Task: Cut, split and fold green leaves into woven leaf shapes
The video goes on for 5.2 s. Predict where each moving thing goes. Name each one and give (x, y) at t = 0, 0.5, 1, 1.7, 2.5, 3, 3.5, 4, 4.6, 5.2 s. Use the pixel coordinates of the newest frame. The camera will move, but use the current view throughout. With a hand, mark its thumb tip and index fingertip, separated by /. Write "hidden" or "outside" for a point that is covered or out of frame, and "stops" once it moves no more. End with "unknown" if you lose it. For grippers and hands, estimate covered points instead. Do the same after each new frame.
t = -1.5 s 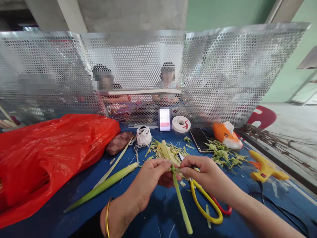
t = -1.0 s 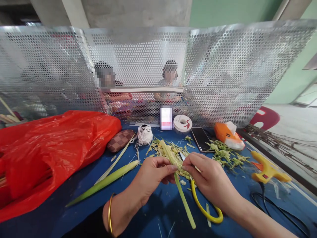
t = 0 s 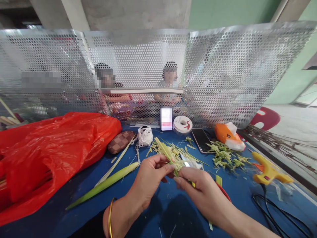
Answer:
woven green leaf piece: (176, 169) (175, 170) (183, 177) (175, 159) (173, 168) (174, 162) (175, 165) (172, 161) (177, 172) (180, 175)
left hand: (176, 167)/(175, 166) (178, 167)/(176, 166) (190, 183)/(186, 186) (172, 158)/(175, 158) (179, 170)/(173, 164) (177, 163)/(174, 156) (176, 163)/(175, 160) (173, 159)/(175, 160) (181, 168)/(180, 172) (186, 178)/(182, 183)
right hand: (176, 177)/(185, 192) (180, 176)/(183, 187) (180, 166)/(187, 175) (178, 186)/(176, 190) (170, 179)/(172, 194) (189, 166)/(187, 162) (183, 177)/(189, 194) (188, 169)/(188, 175) (184, 167)/(186, 176) (182, 167)/(182, 171)

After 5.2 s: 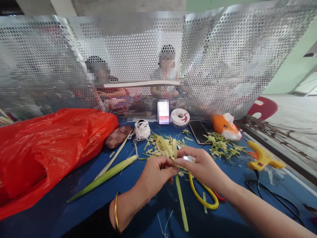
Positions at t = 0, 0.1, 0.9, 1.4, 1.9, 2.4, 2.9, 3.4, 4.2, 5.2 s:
woven green leaf piece: (175, 165) (177, 166) (180, 158) (178, 158) (176, 153) (176, 158) (175, 158) (175, 162) (175, 160) (177, 161)
left hand: (181, 168)/(178, 173) (182, 170)/(179, 175) (176, 166)/(178, 157) (182, 164)/(182, 160) (177, 159)/(175, 157) (180, 162)/(181, 166) (176, 163)/(180, 163) (175, 167)/(179, 167) (175, 166)/(177, 172) (179, 164)/(181, 173)
right hand: (177, 157)/(178, 161) (177, 158)/(180, 165) (185, 146)/(186, 154) (183, 148)/(184, 155) (188, 138)/(183, 152) (178, 154)/(180, 159) (175, 156)/(178, 159) (174, 167)/(178, 164) (172, 163)/(177, 164) (175, 159)/(180, 163)

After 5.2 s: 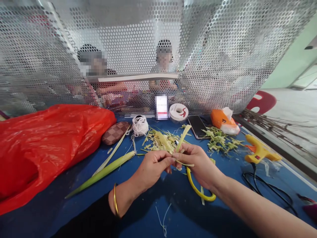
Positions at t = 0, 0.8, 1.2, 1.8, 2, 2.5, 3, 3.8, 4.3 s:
woven green leaf piece: (175, 156) (174, 153) (172, 148) (146, 140) (157, 142) (155, 156) hidden hidden hidden
wide yellow-green leaf strip: hidden hidden hidden hidden hidden (164, 130) (182, 145) (159, 181) (152, 176)
left hand: (177, 158)/(179, 167) (175, 154)/(178, 165) (172, 151)/(174, 159) (151, 136)/(152, 134) (153, 143)/(155, 139) (137, 161)/(141, 153) (168, 199)/(169, 188) (142, 176)/(148, 171) (140, 172)/(146, 168)
right hand: (172, 154)/(177, 158) (172, 157)/(177, 156) (172, 157)/(170, 145) (179, 143)/(179, 146) (175, 148)/(174, 150) (171, 135)/(167, 134) (193, 153)/(192, 143) (176, 184)/(177, 178) (185, 171)/(180, 156)

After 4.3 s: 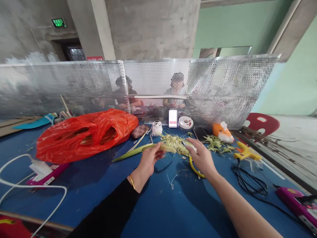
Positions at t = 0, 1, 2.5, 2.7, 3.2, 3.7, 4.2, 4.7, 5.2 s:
scissors with yellow and red handles: (194, 162) (194, 162) (195, 156) (194, 156) (193, 152) (184, 162) (183, 160) (184, 160) (193, 151)
wide yellow-green leaf strip: (167, 148) (169, 155) (171, 152) (169, 151) (162, 144) (154, 160) (153, 162) (152, 162) (155, 161)
left hand: (161, 143)/(163, 145) (158, 144)/(156, 139) (173, 154)/(171, 157) (171, 152)/(169, 154) (164, 146)/(164, 145) (165, 146)/(162, 147) (166, 146)/(165, 148) stops
right hand: (186, 147)/(185, 141) (179, 152)/(181, 159) (195, 160)/(192, 154) (200, 163)/(196, 154) (186, 153)/(186, 143) (177, 165)/(176, 156) (175, 164)/(174, 156) (175, 162)/(172, 156) (194, 153)/(196, 149)

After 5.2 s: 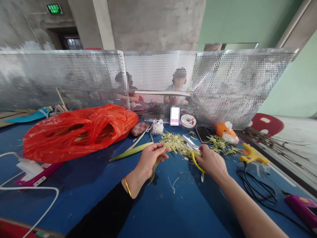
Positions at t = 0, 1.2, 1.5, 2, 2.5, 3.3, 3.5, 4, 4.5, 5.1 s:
wide yellow-green leaf strip: (156, 163) (203, 142) (175, 158) (169, 144) (170, 145) (186, 146) (187, 138) (178, 138) (175, 142) (175, 143)
long narrow pale leaf strip: (139, 139) (139, 139) (139, 139) (139, 139) (139, 139) (140, 137) (143, 124) (146, 124) (148, 123) (148, 129)
left hand: (167, 147)/(167, 147) (169, 150)/(170, 156) (174, 153)/(178, 163) (177, 156)/(174, 160) (176, 158)/(173, 159) (132, 146)/(133, 147) (134, 137)/(135, 138) (145, 136)/(145, 135) (150, 139)/(148, 138) (148, 139)/(148, 139)
right hand: (197, 154)/(199, 150) (215, 140)/(212, 143) (181, 166)/(175, 166) (178, 163)/(176, 165) (178, 162)/(176, 164) (190, 153)/(189, 155) (192, 155)/(191, 157) (182, 161)/(180, 163) (178, 162)/(177, 166) (179, 162)/(178, 165)

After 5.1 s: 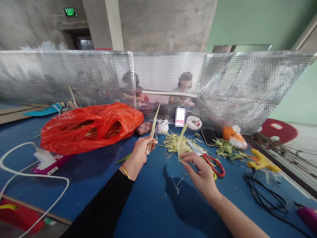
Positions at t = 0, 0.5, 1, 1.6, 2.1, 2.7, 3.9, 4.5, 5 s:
wide yellow-green leaf strip: (181, 143) (182, 157) (170, 154) (163, 156) (168, 155) (179, 158) (180, 151) (179, 153) (181, 145)
long narrow pale leaf strip: (154, 128) (154, 128) (157, 136) (156, 143) (156, 138) stops
left hand: (153, 138)/(154, 138) (154, 138)/(154, 139) (174, 149)/(171, 152) (158, 137)/(158, 140) (161, 137)/(164, 145) (182, 160)/(180, 162) (185, 162)/(184, 162) stops
right hand: (184, 162)/(183, 165) (189, 158)/(188, 160) (179, 174)/(175, 176) (179, 177)/(174, 180) (182, 164)/(181, 168) (185, 162)/(181, 163) (186, 160)/(189, 159) (188, 161)/(184, 162) (187, 161)/(187, 166)

